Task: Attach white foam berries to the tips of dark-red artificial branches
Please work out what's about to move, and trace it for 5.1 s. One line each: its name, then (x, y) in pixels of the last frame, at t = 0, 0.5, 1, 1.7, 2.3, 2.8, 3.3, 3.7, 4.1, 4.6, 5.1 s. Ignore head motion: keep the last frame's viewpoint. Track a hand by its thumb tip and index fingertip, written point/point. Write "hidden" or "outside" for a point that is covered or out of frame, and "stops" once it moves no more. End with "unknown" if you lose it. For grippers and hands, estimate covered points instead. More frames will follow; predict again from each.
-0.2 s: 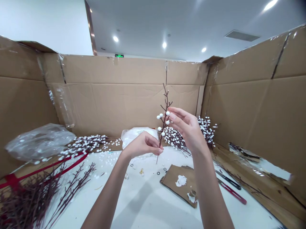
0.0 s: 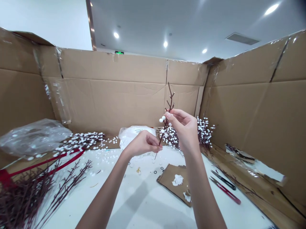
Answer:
dark-red branch with white berries: (167, 117) (169, 118) (163, 121) (165, 119) (161, 123) (162, 121) (163, 119) (161, 120) (160, 121) (163, 121) (164, 121)
white foam berry: hidden hidden hidden (141, 124) (117, 161) hidden hidden hidden hidden hidden hidden
white foam berry: hidden hidden hidden hidden hidden hidden hidden (129, 152) (142, 124) (151, 117) (153, 119)
left hand: (162, 151)/(158, 154) (153, 153)/(157, 146) (121, 162)/(122, 162) (140, 125)/(140, 123) (120, 161)/(118, 162) (124, 158)/(126, 156) (128, 156)/(129, 156) (132, 154)/(130, 154) (141, 126)/(142, 126) (151, 117)/(152, 117) (153, 119)/(154, 119)
right hand: (166, 113)/(167, 114) (167, 114)/(167, 115) (160, 118)/(160, 118) (161, 117)/(160, 119) (157, 121)/(158, 122) (158, 120)/(158, 121) (159, 119)/(160, 121) (157, 120)/(158, 121) (155, 121)/(156, 123) (157, 121)/(157, 123) (159, 122)/(158, 125)

